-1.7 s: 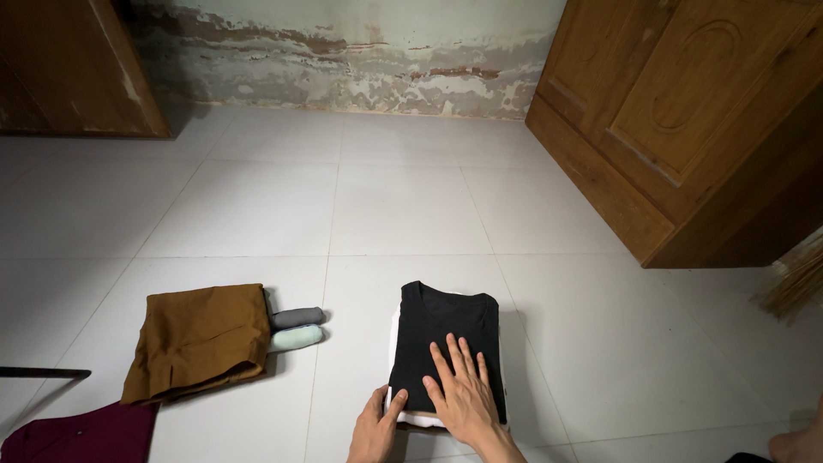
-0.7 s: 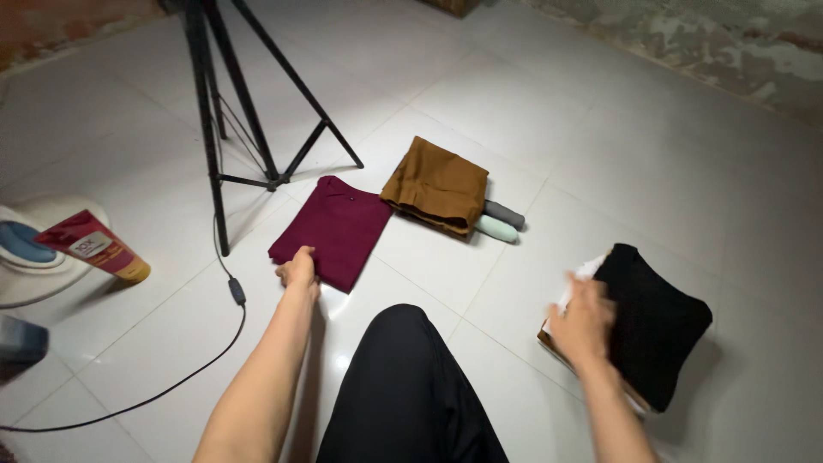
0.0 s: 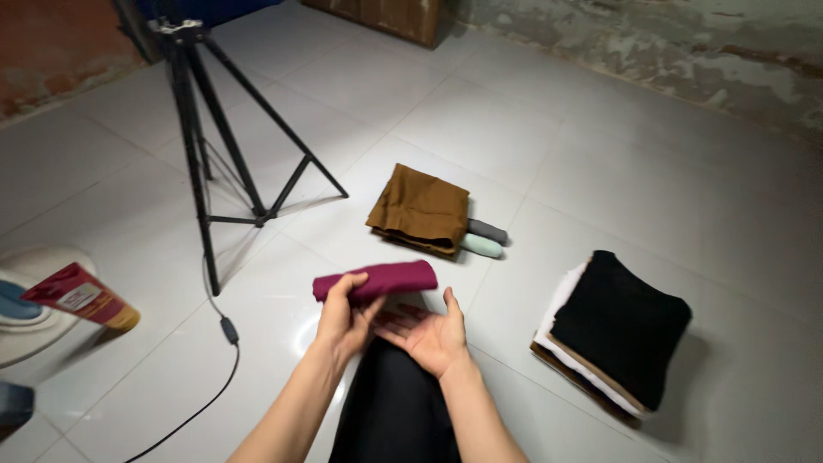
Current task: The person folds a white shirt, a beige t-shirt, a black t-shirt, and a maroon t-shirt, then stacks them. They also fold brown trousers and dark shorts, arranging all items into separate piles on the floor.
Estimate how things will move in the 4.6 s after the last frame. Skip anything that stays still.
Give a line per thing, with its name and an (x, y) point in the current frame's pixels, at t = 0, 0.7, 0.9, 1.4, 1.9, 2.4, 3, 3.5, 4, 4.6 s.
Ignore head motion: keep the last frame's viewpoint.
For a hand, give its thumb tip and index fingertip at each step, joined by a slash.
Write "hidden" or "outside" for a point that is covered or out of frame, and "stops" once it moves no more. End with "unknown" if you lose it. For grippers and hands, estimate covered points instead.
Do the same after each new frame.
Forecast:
folded maroon t-shirt: (375, 279) (609, 335) (723, 284) (645, 311) (657, 309) stops
left hand: (360, 275)/(365, 274) (553, 266)/(567, 288) (652, 238)/(655, 221) (596, 286)/(582, 290) (610, 278)/(597, 280) (641, 256)/(627, 246) (649, 279)/(655, 247) (622, 295)/(603, 266) (583, 283)/(574, 285) (597, 291)/(585, 289)
right hand: (446, 288)/(393, 301) (647, 348)/(623, 304) (777, 315)/(753, 275) (668, 337)/(665, 330) (686, 326)/(677, 325) (709, 302)/(718, 296) (697, 302)/(726, 286) (653, 325)/(683, 309) (698, 368)/(668, 356) (684, 338)/(673, 334)

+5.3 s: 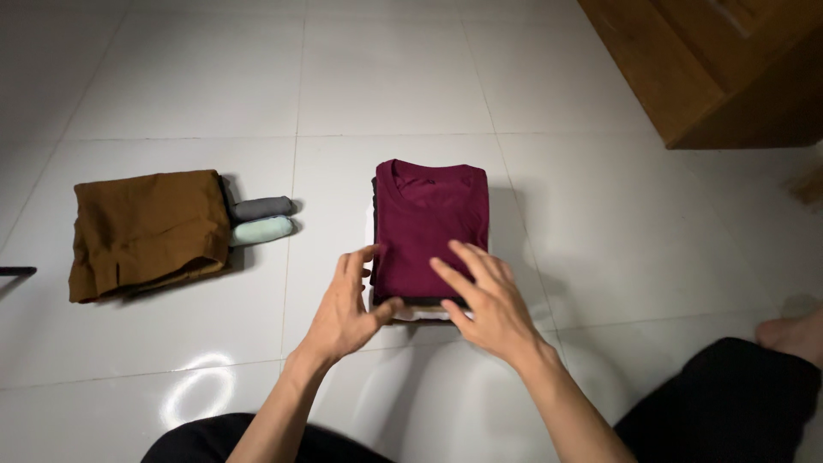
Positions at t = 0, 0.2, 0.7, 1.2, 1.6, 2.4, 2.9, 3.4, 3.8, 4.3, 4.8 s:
left hand: (397, 301)/(373, 253) (397, 312)/(374, 265) (386, 313)/(375, 285) (384, 327)/(369, 310) (385, 314)/(392, 320) (400, 251)/(411, 274) (393, 248)/(401, 267) (383, 208)/(384, 225) (398, 214)/(378, 241) (390, 213)/(378, 232) (392, 226)/(379, 239)
right hand: (448, 305)/(439, 264) (446, 279)/(434, 250) (444, 300)/(436, 258) (440, 314)/(431, 262) (456, 297)/(436, 252) (498, 316)/(464, 325) (542, 280)/(488, 280) (499, 210)/(477, 242) (474, 212)/(470, 222) (481, 212)/(485, 210) (475, 224)/(480, 216)

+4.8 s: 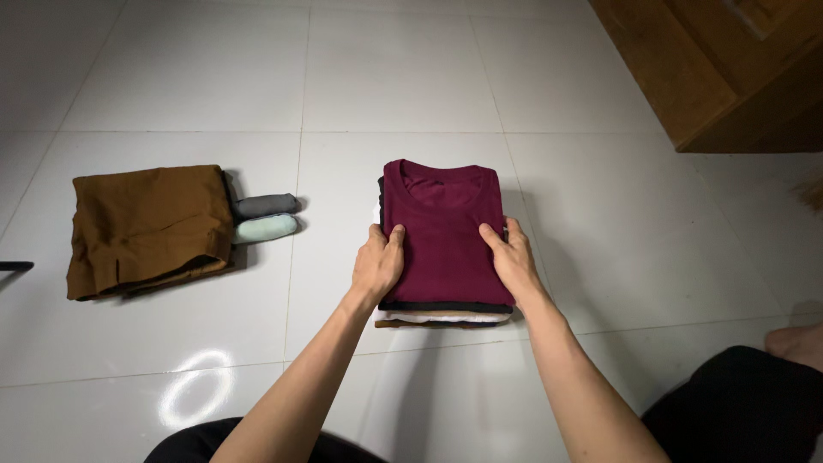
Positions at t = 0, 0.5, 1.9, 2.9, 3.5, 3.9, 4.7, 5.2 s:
left hand: (398, 227)/(384, 240) (398, 182)/(403, 193) (429, 215)/(420, 185) (434, 246)/(429, 204) (377, 268)/(373, 266) (380, 275)/(390, 267) (373, 290)/(391, 318) (370, 294)/(401, 310)
right hand: (483, 226)/(488, 219) (492, 199)/(481, 204) (437, 216)/(448, 190) (442, 244)/(444, 204) (510, 275)/(495, 271) (511, 273)/(486, 268) (511, 310)/(480, 317) (530, 305)/(481, 310)

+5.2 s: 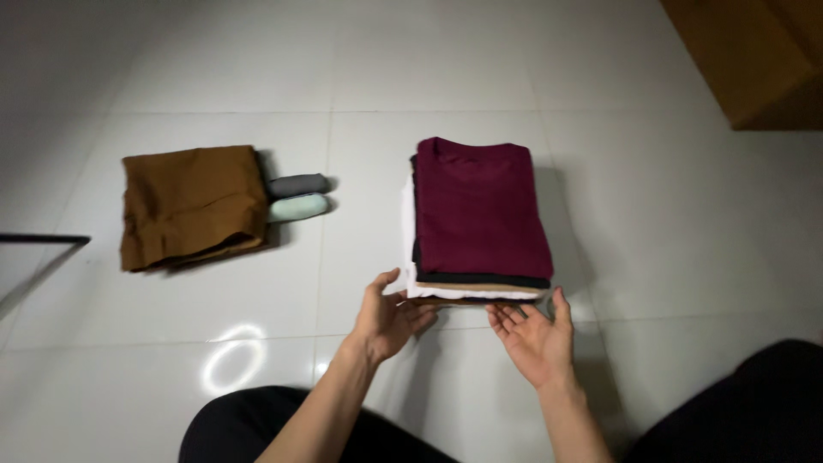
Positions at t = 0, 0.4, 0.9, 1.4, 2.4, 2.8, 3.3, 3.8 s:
left hand: (396, 270)/(426, 287) (394, 247)/(420, 268) (425, 202)/(422, 225) (437, 203)/(407, 220) (430, 185)/(411, 206) (421, 163)/(427, 184) (464, 178)/(446, 129) (466, 224)/(456, 180)
right hand: (559, 286)/(507, 290) (567, 254)/(514, 262) (539, 198)/(513, 222) (517, 197)/(511, 209) (518, 191)/(502, 202) (518, 172)/(502, 184) (505, 160)/(530, 128) (471, 202)/(477, 164)

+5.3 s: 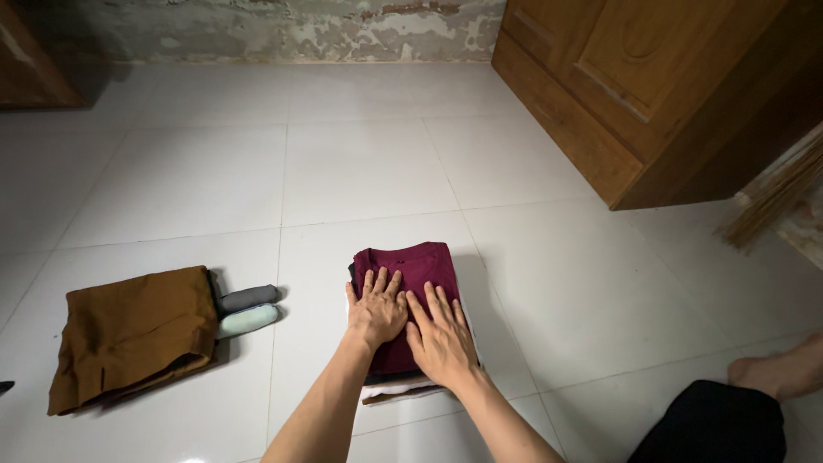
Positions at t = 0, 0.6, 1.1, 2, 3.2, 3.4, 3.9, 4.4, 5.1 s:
left hand: (402, 296)/(396, 271) (401, 294)/(396, 270) (398, 303)/(393, 275) (397, 383)/(372, 334) (351, 331)/(357, 312) (353, 325)/(358, 305) (338, 289)/(360, 289) (346, 287)/(363, 301) (370, 362)/(368, 360)
right hand: (411, 326)/(412, 291) (414, 337)/(414, 303) (415, 338)/(414, 303) (401, 307)/(418, 261) (464, 304)/(454, 303) (464, 287)/(456, 294) (472, 277)/(474, 281) (464, 275)/(465, 286) (477, 334)/(476, 331)

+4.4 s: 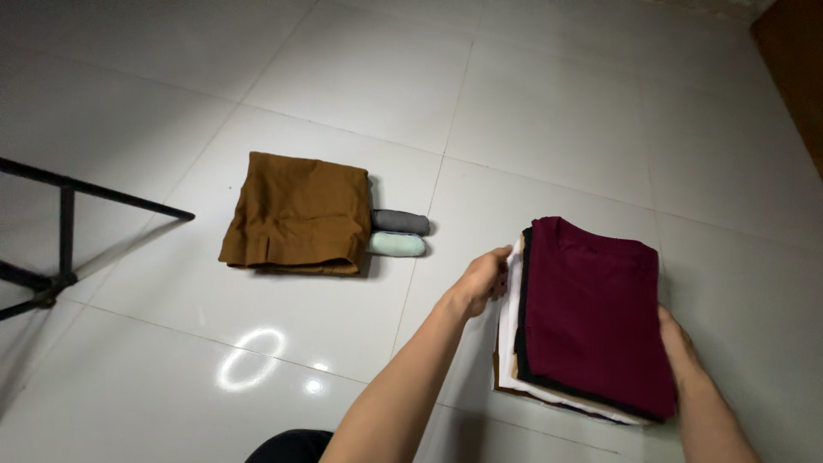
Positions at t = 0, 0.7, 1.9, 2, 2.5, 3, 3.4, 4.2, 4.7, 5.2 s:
folded maroon t-shirt: (595, 315) (595, 315) (595, 315) (595, 315) (596, 310) (611, 278) (611, 299) (481, 328) (451, 315) (460, 317)
left hand: (504, 249)/(507, 268) (515, 339)/(498, 330) (499, 322)/(501, 321) (505, 325)/(507, 332) (511, 335)/(516, 328) (508, 325)/(515, 320) (550, 331)/(588, 331) (466, 282)/(495, 270) (414, 255)/(410, 253) (431, 283)/(427, 271)
right hand: (650, 292)/(633, 301) (647, 364)/(627, 354) (630, 405)/(676, 371) (595, 397)/(620, 347) (596, 384)/(589, 333) (647, 335)/(631, 293) (629, 347)/(614, 309) (575, 384)/(534, 354) (489, 358)/(496, 346) (499, 364)/(515, 354)

